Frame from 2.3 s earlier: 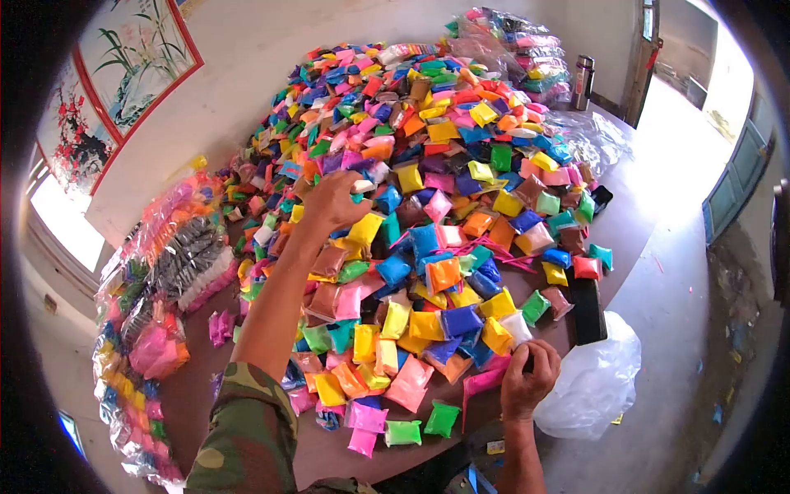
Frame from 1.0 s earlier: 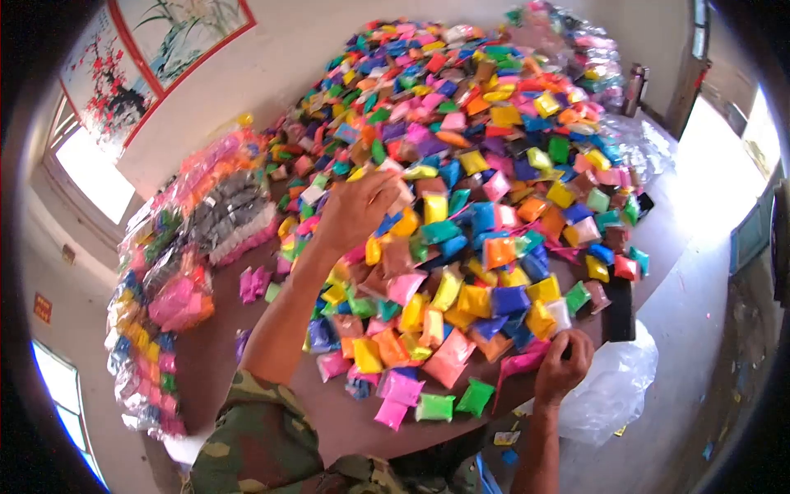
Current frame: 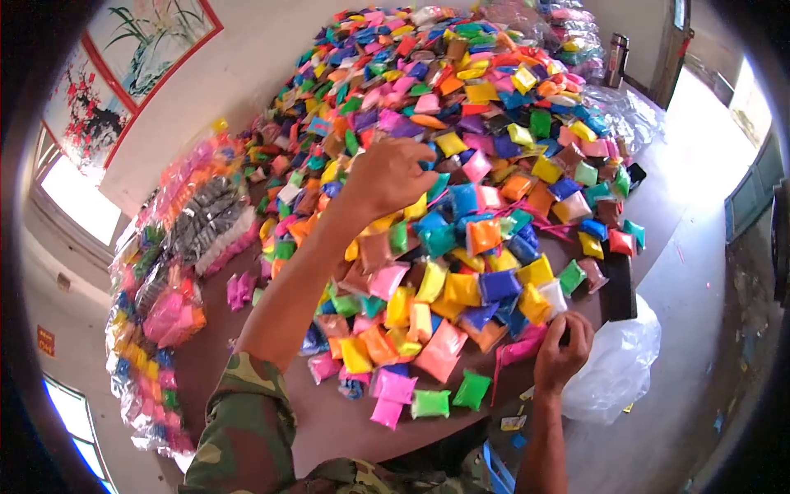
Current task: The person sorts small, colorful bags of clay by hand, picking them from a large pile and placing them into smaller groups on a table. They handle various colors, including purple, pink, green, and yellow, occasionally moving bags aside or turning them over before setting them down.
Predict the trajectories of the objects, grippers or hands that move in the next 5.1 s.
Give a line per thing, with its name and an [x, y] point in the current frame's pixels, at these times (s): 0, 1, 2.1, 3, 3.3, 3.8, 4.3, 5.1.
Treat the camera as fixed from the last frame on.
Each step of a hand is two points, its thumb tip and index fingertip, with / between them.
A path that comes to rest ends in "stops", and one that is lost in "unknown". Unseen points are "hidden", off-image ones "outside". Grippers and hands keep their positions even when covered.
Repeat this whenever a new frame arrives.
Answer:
light purple clay bag: hidden [427, 138] [438, 326] [353, 433] [367, 442] [365, 460] [358, 464] [325, 447]
left hand: [431, 178]/[427, 161] [422, 143]/[425, 129] [433, 325]/[440, 304] [356, 437]/[359, 421] [372, 454]/[371, 435] [349, 463]/[354, 456] [338, 463]/[343, 458] [305, 439]/[310, 433]
right hand: [563, 320]/[564, 319] [562, 320]/[561, 320] [564, 319]/[565, 317] [474, 406]/[480, 394] [383, 449]/[381, 431] [364, 466]/[367, 449] [362, 467]/[364, 452] [361, 460]/[359, 454]

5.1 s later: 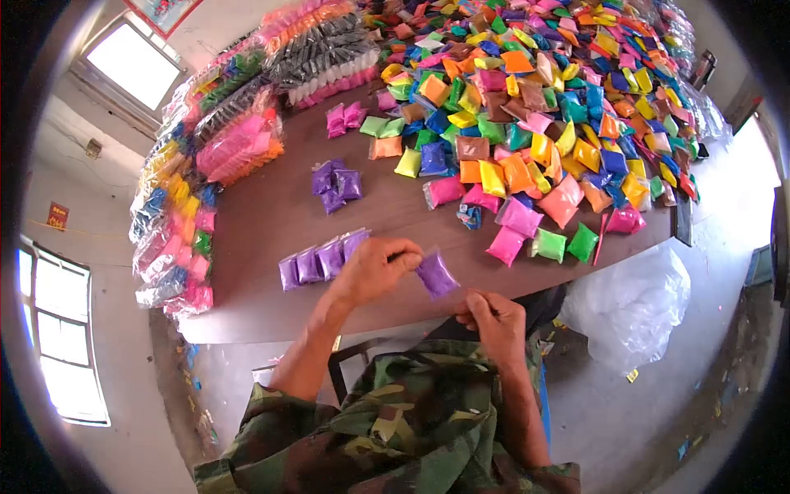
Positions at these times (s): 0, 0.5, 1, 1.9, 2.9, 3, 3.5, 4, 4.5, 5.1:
light purple clay bag: [436, 274] [389, 243] stops
dark purple clay bag: hidden hidden hidden hidden hidden hidden hidden hidden [592, 61] [530, 65]
left hand: [417, 260]/[419, 256] [382, 225]/[381, 222] [364, 232]/[359, 215] [372, 264]/[364, 237] [518, 310]/[530, 300] [525, 291]/[531, 277] [578, 149]/[573, 135] [591, 64]/[589, 56] [591, 64]/[588, 61] [521, 49]/[521, 50]
right hand: [470, 298]/[464, 294] [488, 296]/[482, 291] [491, 294]/[484, 289] [474, 300]/[469, 296] [617, 306]/[615, 300] [626, 305]/[626, 301] [657, 240]/[646, 240] [658, 233]/[646, 237] stops

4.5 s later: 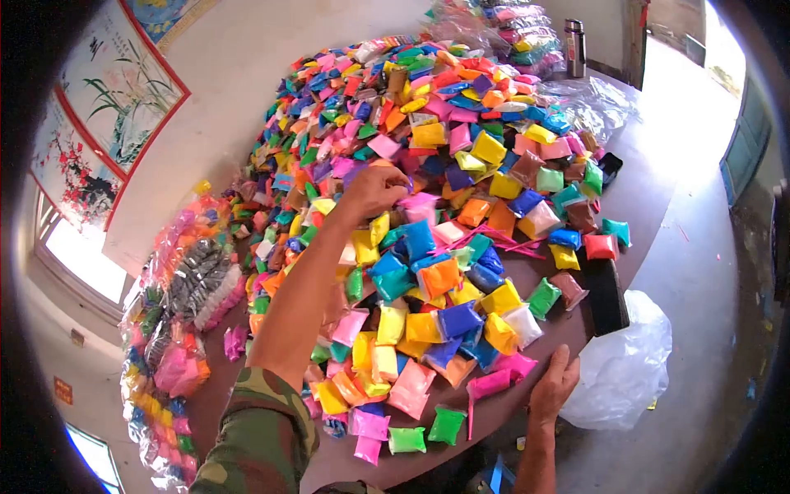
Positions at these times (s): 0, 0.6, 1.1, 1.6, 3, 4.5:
dark purple clay bag: [404, 185] [312, 270] [238, 377] [242, 392] hidden hidden
dark purple clay bag: hidden hidden hidden hidden [408, 203] [233, 392]
left hand: [403, 190]/[404, 184] [296, 256]/[303, 251] [226, 366]/[228, 365] [234, 376]/[229, 369] [407, 211]/[411, 197] [226, 396]/[224, 386]
right hand: [566, 347]/[555, 353] [566, 340]/[555, 343] [573, 331]/[565, 335] [571, 331]/[561, 337] [567, 345]/[555, 353] [577, 324]/[572, 326]

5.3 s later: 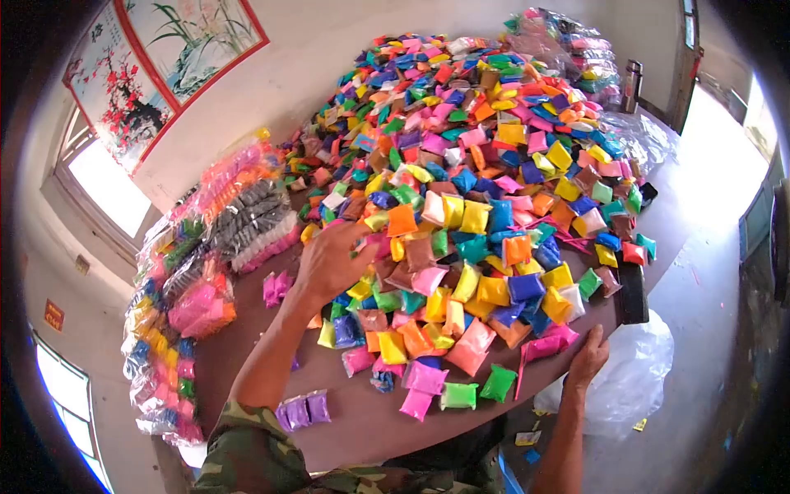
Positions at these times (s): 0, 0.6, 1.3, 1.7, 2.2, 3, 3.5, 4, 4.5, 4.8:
pink clay bag: hidden [527, 214] [441, 151] [398, 149] [380, 162] [363, 177] [373, 194] [372, 220] stops
left hand: [372, 246]/[365, 229] [531, 224]/[527, 199] [445, 161]/[439, 142] [420, 150]/[398, 147] [398, 150]/[398, 156] [382, 173]/[384, 167] [392, 201]/[383, 178] [381, 196]/[375, 188] [327, 218]/[325, 211] [334, 224]/[333, 220]

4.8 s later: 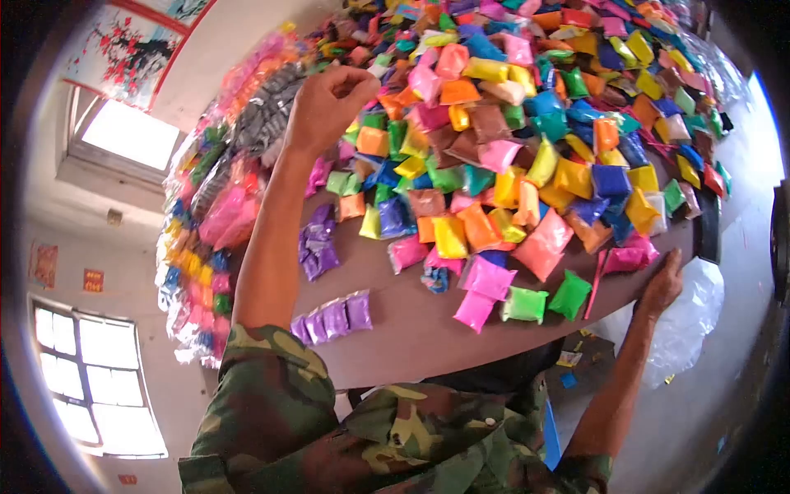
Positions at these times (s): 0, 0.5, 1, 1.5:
left hand: [376, 84]/[374, 82] [494, 288]/[495, 264] [447, 388]/[447, 374] [446, 380]/[445, 362]

